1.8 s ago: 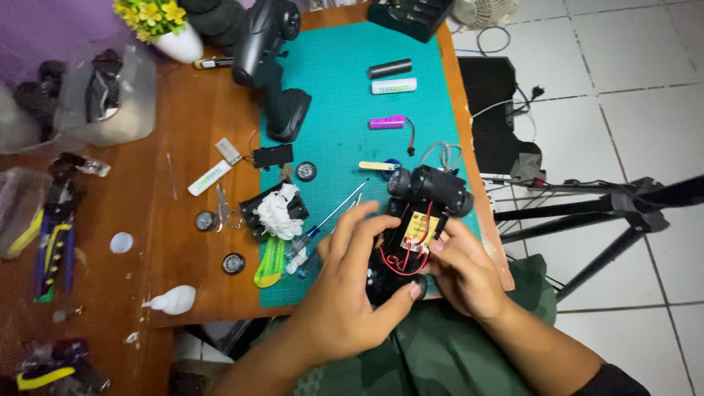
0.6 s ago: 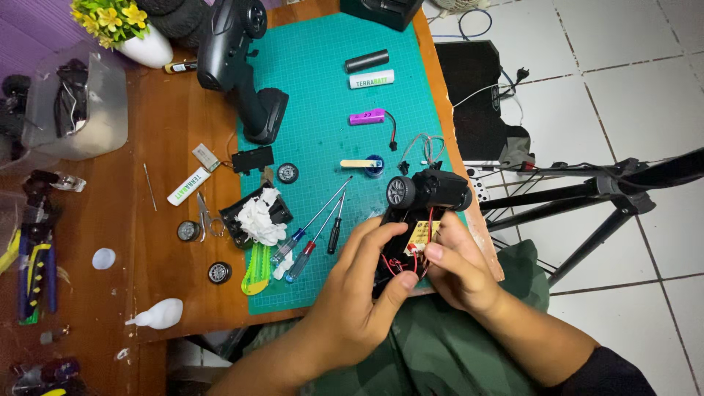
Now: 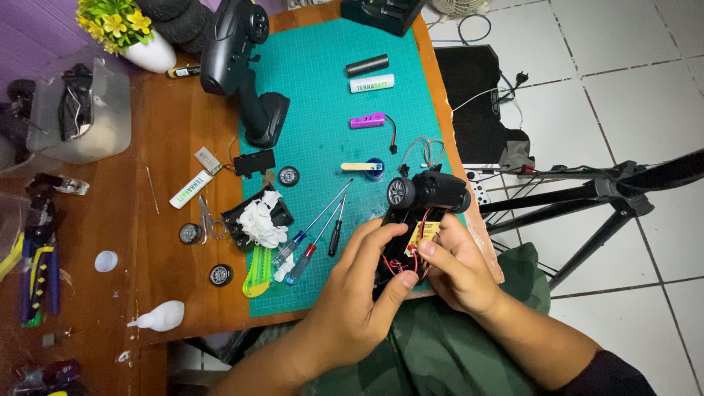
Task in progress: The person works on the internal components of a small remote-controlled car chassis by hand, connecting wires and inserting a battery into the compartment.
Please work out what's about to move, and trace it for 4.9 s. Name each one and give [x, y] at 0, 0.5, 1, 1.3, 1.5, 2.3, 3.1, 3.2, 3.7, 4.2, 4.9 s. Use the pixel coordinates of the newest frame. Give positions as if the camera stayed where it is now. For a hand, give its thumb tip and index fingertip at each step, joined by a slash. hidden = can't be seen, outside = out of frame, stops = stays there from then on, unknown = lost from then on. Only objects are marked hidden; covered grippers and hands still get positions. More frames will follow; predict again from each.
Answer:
black RC car chassis: [416, 233] [416, 228] [406, 224] [397, 211] [397, 207] [282, 252] [301, 277] [318, 284] [276, 326] [297, 311] [303, 312]
purple battery with wire lead: [367, 121] [367, 121] [367, 121] [367, 121] [367, 121] [367, 121] [367, 121] [367, 121] [366, 108] [353, 262] [331, 282]
left hand: [408, 276]/[400, 226] [408, 269]/[399, 223] [364, 234]/[368, 201] [389, 264]/[354, 198] [410, 269]/[350, 186] [301, 305]/[231, 239] [323, 325]/[270, 254] [335, 338]/[277, 260] [249, 379]/[308, 290] [268, 363]/[326, 293] [281, 357]/[324, 287]
right hand: [426, 242]/[413, 208] [429, 242]/[413, 204] [442, 222]/[403, 201] [445, 220]/[400, 191] [451, 237]/[399, 188] [447, 267]/[440, 247] [396, 135]/[385, 110] [384, 117]/[372, 85] [367, 126]/[368, 107] [363, 291]/[349, 257] [346, 312]/[336, 271]

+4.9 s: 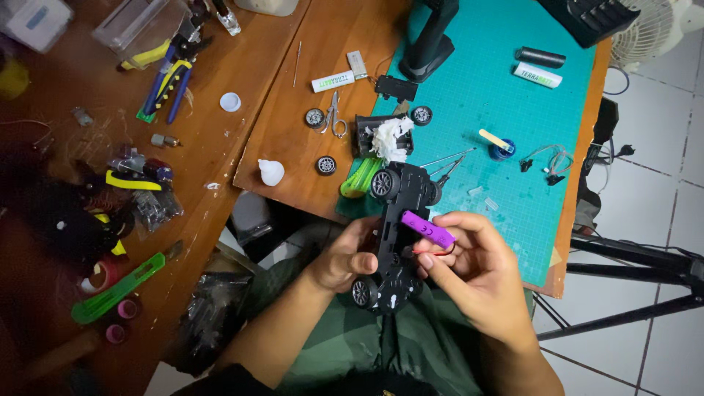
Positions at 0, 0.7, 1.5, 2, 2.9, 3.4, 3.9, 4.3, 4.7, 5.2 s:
black RC car chassis: [396, 239] [386, 228] [384, 241] [387, 237] [390, 241] [395, 242] [380, 267] [389, 274] [391, 284] [392, 280]
purple battery with wire lead: [427, 229] [447, 239] [446, 253] [440, 253] [435, 250] [433, 248] [430, 256] [435, 253] stops
left hand: [372, 262]/[413, 231] [399, 283]/[402, 215] [417, 294]/[402, 220] [418, 292]/[401, 215] [423, 292]/[406, 216] [422, 296]/[411, 223] [416, 309]/[410, 235] [414, 318]/[409, 240] [418, 317]/[415, 241] [414, 315]/[410, 245]
right hand: [429, 260]/[439, 222] [429, 269]/[461, 235] [422, 275]/[460, 254] [421, 272]/[454, 251] [423, 272]/[466, 248] [422, 270]/[467, 242] [422, 281]/[464, 253] [422, 281]/[469, 251] [423, 281]/[465, 252] [423, 284]/[458, 252]

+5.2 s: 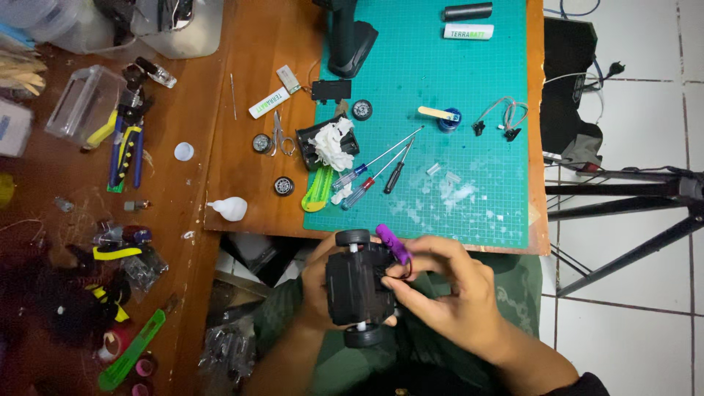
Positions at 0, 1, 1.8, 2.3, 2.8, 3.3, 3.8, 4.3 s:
black RC car chassis: [360, 286] [365, 277] [351, 262] [351, 248] [352, 245] [345, 235] stops
purple battery with wire lead: [394, 245] [410, 250] [378, 264] [376, 258] [392, 252] [388, 254] [389, 237] [378, 237]
left hand: [390, 315]/[369, 246] [390, 322]/[373, 249] [387, 314]/[372, 236] [377, 304]/[364, 227] [379, 303]/[366, 220] [380, 285]/[367, 216] [362, 289]/[353, 214] [351, 283]/[348, 202]
right hand: [389, 282]/[411, 242] [413, 260]/[436, 244] [391, 270]/[386, 246] [391, 270]/[383, 240] [408, 266]/[398, 244] [395, 267]/[406, 249] [400, 248]/[396, 223] [392, 245]/[372, 229]

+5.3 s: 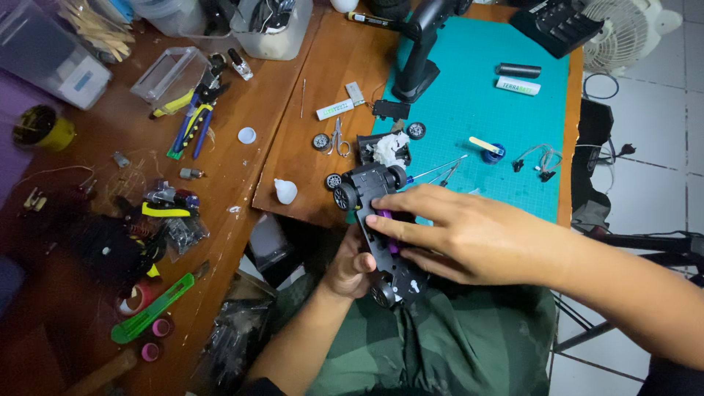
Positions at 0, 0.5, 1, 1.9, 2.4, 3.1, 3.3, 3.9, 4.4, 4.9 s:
black RC car chassis: [381, 233] [381, 235] [378, 251] [400, 223] [380, 229] [393, 213] [401, 209] [392, 213] stops
purple battery with wire lead: [389, 232] [387, 237] [381, 256] [399, 231] [382, 236] [399, 240] [400, 240] [398, 226] [391, 228] [391, 229]
left hand: [368, 263]/[388, 206] [363, 271]/[391, 209] [353, 291]/[398, 220] [381, 245]/[377, 203] [378, 246]/[350, 230] [399, 248]/[395, 238] [402, 267]/[407, 255] [396, 262]/[397, 239] [391, 258]/[388, 240] [391, 256]/[389, 241]
right hand: [413, 257]/[374, 220] [403, 271]/[383, 234] [402, 264]/[412, 191] [407, 237]/[398, 215] [396, 247]/[384, 224] [404, 243]/[404, 244] [415, 238]/[407, 220] [409, 239]/[398, 224] [404, 236]/[396, 226] [403, 238]/[392, 218]

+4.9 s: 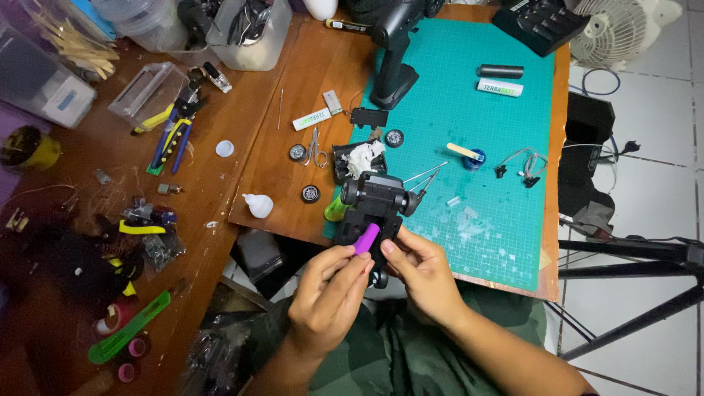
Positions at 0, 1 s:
left hand: [368, 267]/[362, 253] [377, 277]/[371, 260]
right hand: [385, 248]/[374, 228] [379, 268]/[379, 229]

